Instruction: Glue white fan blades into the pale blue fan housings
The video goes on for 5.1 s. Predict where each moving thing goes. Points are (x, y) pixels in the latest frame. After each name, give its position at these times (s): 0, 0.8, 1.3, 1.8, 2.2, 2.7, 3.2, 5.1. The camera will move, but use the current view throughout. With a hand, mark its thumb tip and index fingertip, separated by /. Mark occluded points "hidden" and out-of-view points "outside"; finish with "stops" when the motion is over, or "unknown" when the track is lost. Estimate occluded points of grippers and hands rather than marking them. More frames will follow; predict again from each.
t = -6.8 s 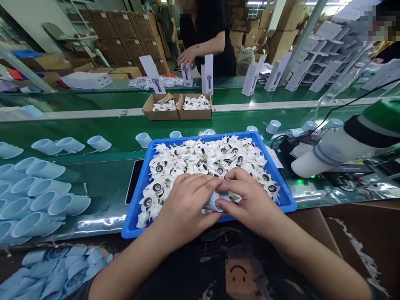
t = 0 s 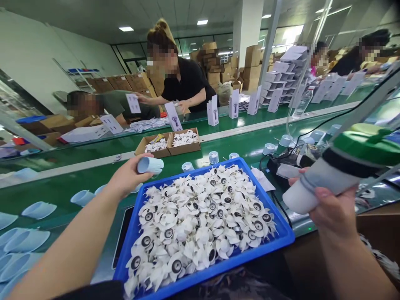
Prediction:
white glue bottle with green lid: (334, 171) (243, 178) (296, 168) (308, 174) stops
pale blue fan housing: hidden (226, 261) (191, 237) (166, 232) (166, 237) (141, 242) (118, 246) hidden
right hand: (312, 186)/(331, 168) (256, 204)/(223, 189) (308, 172)/(283, 158) (246, 204)/(244, 194) (227, 213)/(222, 216) (228, 214)/(223, 213) (228, 214)/(221, 213) (217, 219)/(217, 213)

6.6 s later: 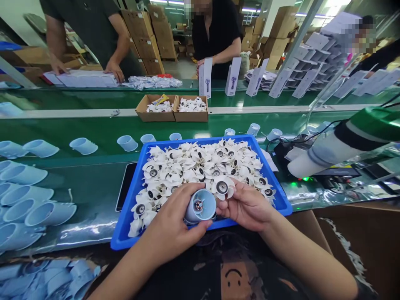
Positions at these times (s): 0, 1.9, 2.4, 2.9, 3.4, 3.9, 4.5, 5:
white glue bottle with green lid: (341, 143) hidden hidden hidden hidden (323, 154) (319, 156) (319, 156)
pale blue fan housing: (176, 137) (176, 137) (167, 111) (216, 203) (228, 226) (196, 206) (162, 190) (154, 193)
left hand: (203, 216)/(204, 188) (195, 136)/(190, 132) (178, 138)/(175, 119) (219, 223)/(220, 181) (244, 239)/(235, 212) (209, 217)/(206, 179) (187, 194)/(178, 175) (187, 194)/(179, 175)

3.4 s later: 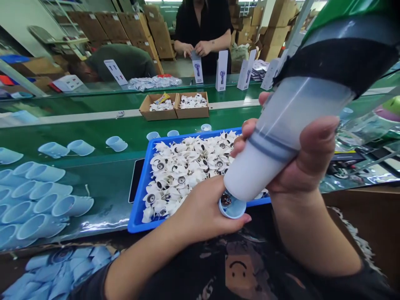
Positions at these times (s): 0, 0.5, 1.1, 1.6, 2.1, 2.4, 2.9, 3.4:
white glue bottle with green lid: (300, 108) (315, 127) (314, 134) stops
pale blue fan housing: (232, 204) (201, 186) (169, 174) (161, 177) (162, 178) (158, 176) (198, 187) (207, 176)
left hand: (247, 217)/(238, 195) (214, 201)/(210, 168) (193, 182)/(184, 166) (193, 182)/(184, 166) (193, 182)/(185, 166) (190, 178)/(180, 164) (213, 201)/(207, 172) (215, 191)/(215, 169)
right hand: (332, 115)/(268, 118) (328, 125)/(299, 112) (231, 185)/(222, 184) (219, 187)/(217, 188) (218, 186)/(214, 189) (220, 182)/(217, 177) (229, 180)/(226, 180) (218, 184)/(212, 176)

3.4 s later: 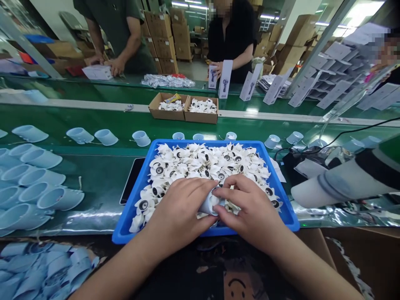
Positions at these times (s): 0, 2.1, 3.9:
white glue bottle with green lid: (350, 180) (332, 181) (377, 173)
pale blue fan housing: hidden (196, 122) (189, 186)
left hand: (214, 211)/(218, 187) (193, 131)/(195, 118) (201, 193)/(195, 173)
right hand: (219, 204)/(214, 195) (323, 183)/(345, 173) (294, 184)/(322, 174)

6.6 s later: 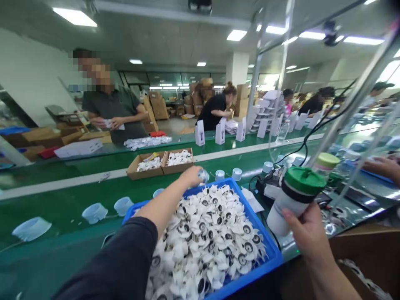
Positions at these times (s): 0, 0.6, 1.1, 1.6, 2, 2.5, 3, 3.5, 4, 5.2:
white glue bottle with green lid: (296, 197) (312, 198) (232, 157) (237, 162) (237, 165) (263, 183) (294, 203) stops
pale blue fan housing: hidden (160, 180) (202, 259) (205, 264) (200, 264) (175, 266) (172, 265) (168, 257) (169, 252) (192, 182)
left hand: (206, 177)/(204, 171) (171, 185)/(164, 174) (220, 278)/(213, 237) (227, 286)/(219, 251) (224, 286)/(215, 253) (195, 289)/(193, 236) (191, 281)/(189, 245) (187, 268)/(182, 239) (183, 264)/(179, 227) unknown

